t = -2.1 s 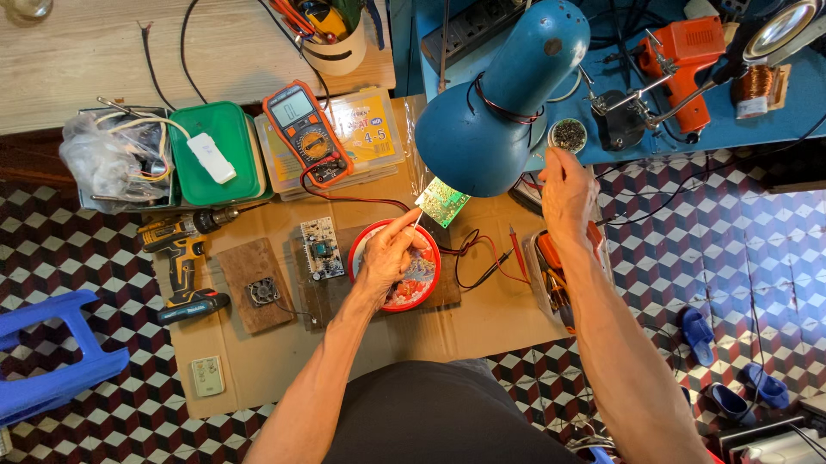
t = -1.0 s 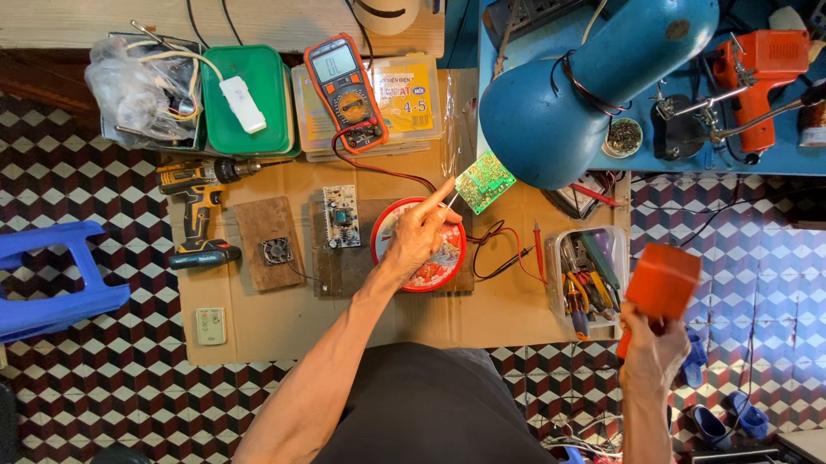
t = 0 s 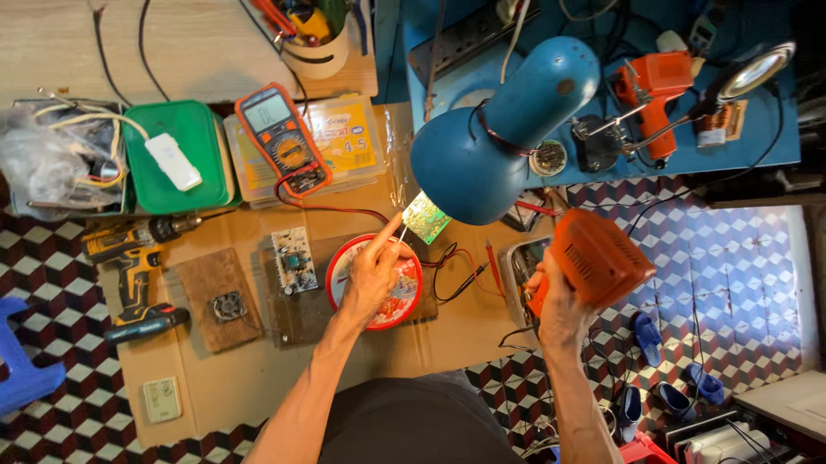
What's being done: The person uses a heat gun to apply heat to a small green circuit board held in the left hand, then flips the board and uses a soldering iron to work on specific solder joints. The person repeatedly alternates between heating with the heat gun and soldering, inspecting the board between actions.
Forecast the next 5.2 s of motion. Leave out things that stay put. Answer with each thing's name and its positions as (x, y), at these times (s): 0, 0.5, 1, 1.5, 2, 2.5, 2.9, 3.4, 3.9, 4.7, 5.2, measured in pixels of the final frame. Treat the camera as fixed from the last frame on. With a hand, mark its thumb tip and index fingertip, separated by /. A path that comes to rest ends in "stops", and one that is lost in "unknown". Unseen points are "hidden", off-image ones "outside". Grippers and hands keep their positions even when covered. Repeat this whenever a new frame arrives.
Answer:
orange soldering gun: (596, 260) (611, 227) (608, 224) (608, 222) (609, 221) (623, 237) (532, 272) (500, 270) (496, 263) (490, 258) (491, 258)
right hand: (548, 257)/(551, 250) (571, 222)/(572, 224) (568, 222)/(569, 223) (567, 221)/(568, 222) (568, 219)/(571, 222) (581, 235)/(586, 232) (491, 287)/(494, 277) (466, 290)/(472, 277) (462, 284)/(465, 281) (459, 278)/(462, 278) (459, 278)/(463, 280)

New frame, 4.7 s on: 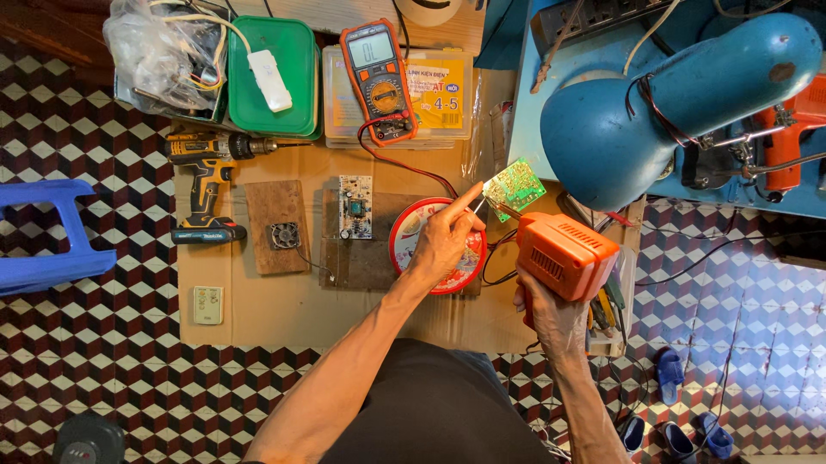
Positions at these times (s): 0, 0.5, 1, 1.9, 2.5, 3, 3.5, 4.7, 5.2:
small green circuit board: (514, 188) (514, 189) (513, 196) (528, 217) (527, 220) (505, 221) (569, 222) (615, 244) (591, 238)
orange soldering gun: (564, 258) (565, 258) (564, 260) (595, 302) (617, 297) stops
metal tweezers: (478, 206) (478, 207) (470, 212) (454, 223) (460, 228) (456, 235) (456, 235) (456, 235) hidden
left hand: (467, 216)/(479, 184) (466, 217)/(479, 185) (473, 216)/(478, 183) (449, 230)/(451, 205) (442, 247)/(433, 204) (416, 252)/(395, 210) (511, 239)/(510, 225) (540, 246)/(542, 241) (525, 240)/(524, 233)
right hand: (522, 268)/(523, 269) (522, 269)/(523, 271) (522, 265)/(524, 268) (580, 321)/(615, 316) (523, 225)/(547, 222) (496, 219)/(513, 219) (522, 231)/(556, 226) (566, 251)/(600, 241) (562, 266)/(620, 216)

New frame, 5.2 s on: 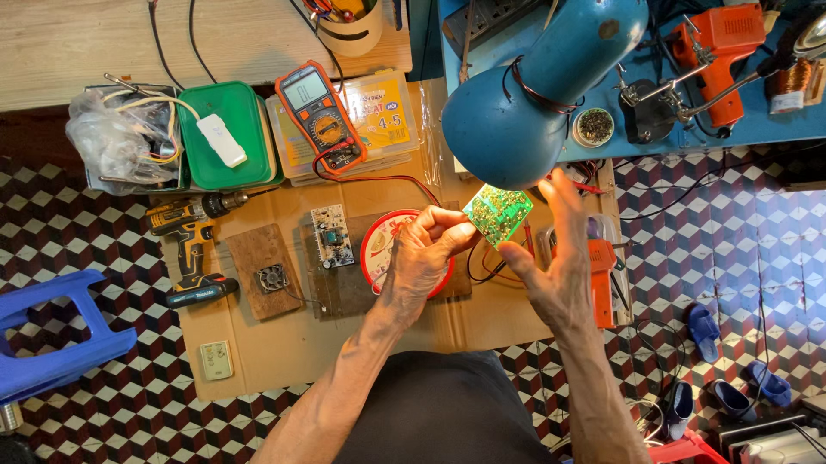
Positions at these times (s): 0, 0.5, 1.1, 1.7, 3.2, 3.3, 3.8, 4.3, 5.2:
small green circuit board: (497, 213) (497, 217) (495, 218) (480, 210) (493, 216) (490, 216) stops
left hand: (466, 229)/(467, 222) (465, 218)/(472, 218) (472, 216)/(480, 217) (479, 216)/(490, 212) (466, 253)/(467, 236) (467, 254)/(468, 237) (465, 254)/(464, 250) (463, 253)/(462, 258) (462, 248)/(461, 242)
right hand: (504, 245)/(545, 185) (477, 235)/(513, 184) (486, 234)/(512, 191) (497, 226)/(473, 215) (504, 236)/(493, 201) (501, 236)/(493, 201) (494, 238)/(496, 195) (489, 241)/(501, 192) (496, 239)/(499, 199)

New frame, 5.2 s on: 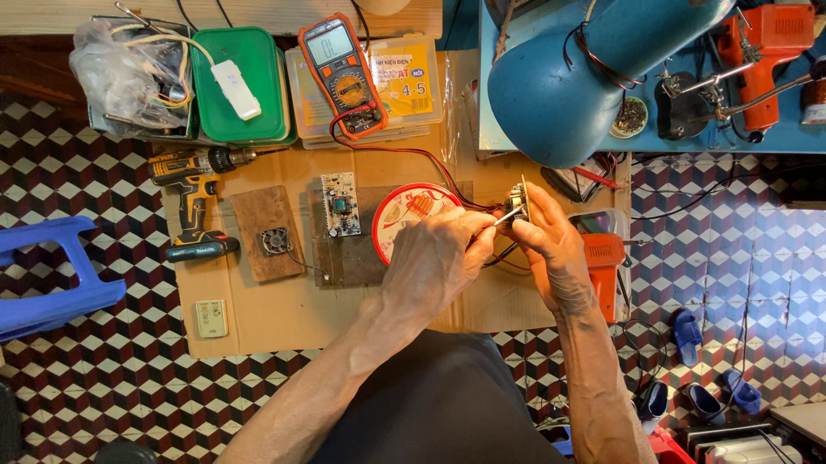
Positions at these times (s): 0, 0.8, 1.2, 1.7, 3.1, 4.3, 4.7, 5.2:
small green circuit board: (519, 201) (492, 202) (478, 201) (484, 201) (512, 197) (435, 217) stops
metal tweezers: (505, 218) (452, 196) (425, 185) (451, 170) (442, 210) hidden hidden (453, 193)
left hand: (489, 230)/(487, 224) (468, 214)/(469, 201) (450, 210)/(453, 207) (475, 195)/(476, 195) (445, 224)/(431, 204) (402, 232)/(409, 229) (398, 237)/(405, 236) (401, 234)/(413, 236)
right hand: (520, 225)/(524, 185) (477, 226)/(496, 181) (462, 226)/(486, 183) (492, 220)/(471, 191) (499, 218)/(517, 178) (428, 252)/(468, 197) (594, 282)/(632, 273) (598, 282)/(630, 273)

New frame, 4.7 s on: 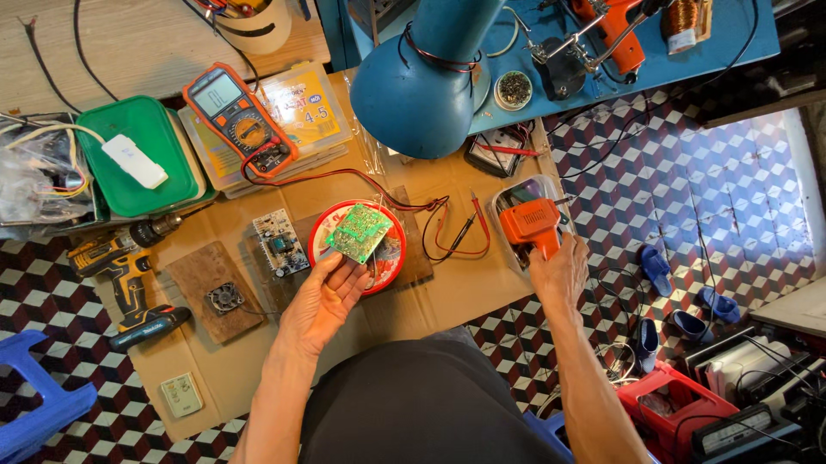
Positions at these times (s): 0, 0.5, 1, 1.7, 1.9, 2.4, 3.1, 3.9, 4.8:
small green circuit board: (359, 232) (359, 228) (354, 247) stops
orange soldering gun: (532, 224) (548, 225) (470, 292) (452, 305) (449, 310) (445, 303) stops
left hand: (333, 257)/(342, 255) (335, 254)/(349, 253) (325, 271)/(336, 263) stops
right hand: (534, 248)/(564, 230) (538, 247)/(564, 232) (430, 315)/(435, 304) (412, 332)/(418, 325) (413, 336)/(420, 331) (412, 333)/(418, 331) (405, 333)/(413, 333) (407, 334)/(412, 315) (411, 331)/(418, 313)

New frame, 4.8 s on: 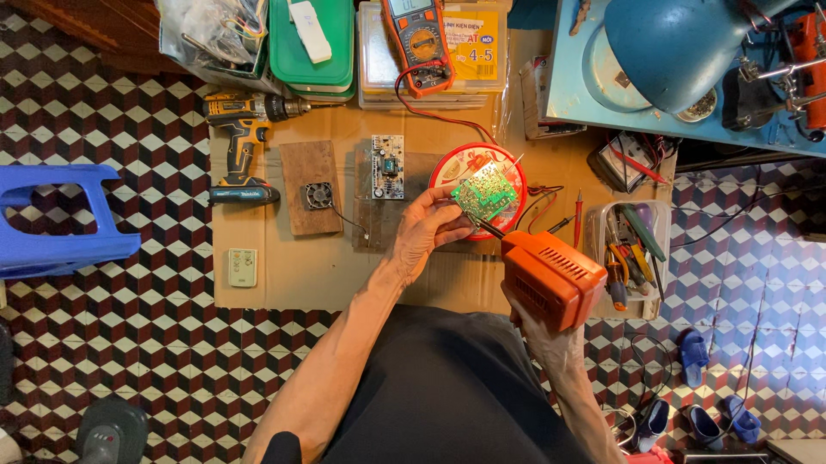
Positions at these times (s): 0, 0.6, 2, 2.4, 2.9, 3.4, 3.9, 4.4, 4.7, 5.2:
small green circuit board: (485, 193) (486, 193) (488, 193) (475, 206) (458, 211) (479, 194) (476, 194) (498, 191) (502, 192) (505, 196)
orange soldering gun: (552, 278) (552, 277) (553, 277) (682, 280) (738, 191) (760, 220) (569, 255) (588, 253) stops
left hand: (455, 207)/(458, 190) (456, 207)/(461, 190) (458, 206)/(462, 188) (446, 217)/(451, 202) (430, 221)/(432, 207) (444, 201)/(450, 187) (446, 201)/(447, 190) (465, 189)/(470, 178) (474, 183)/(481, 175) (477, 185)/(483, 177)
right hand: (509, 293)/(518, 281) (506, 291)/(518, 275) (507, 290)/(510, 296) (623, 266)/(622, 262) (686, 188)/(684, 192) (684, 203)/(680, 206) (520, 270)/(524, 260) (537, 268)/(541, 255) stops

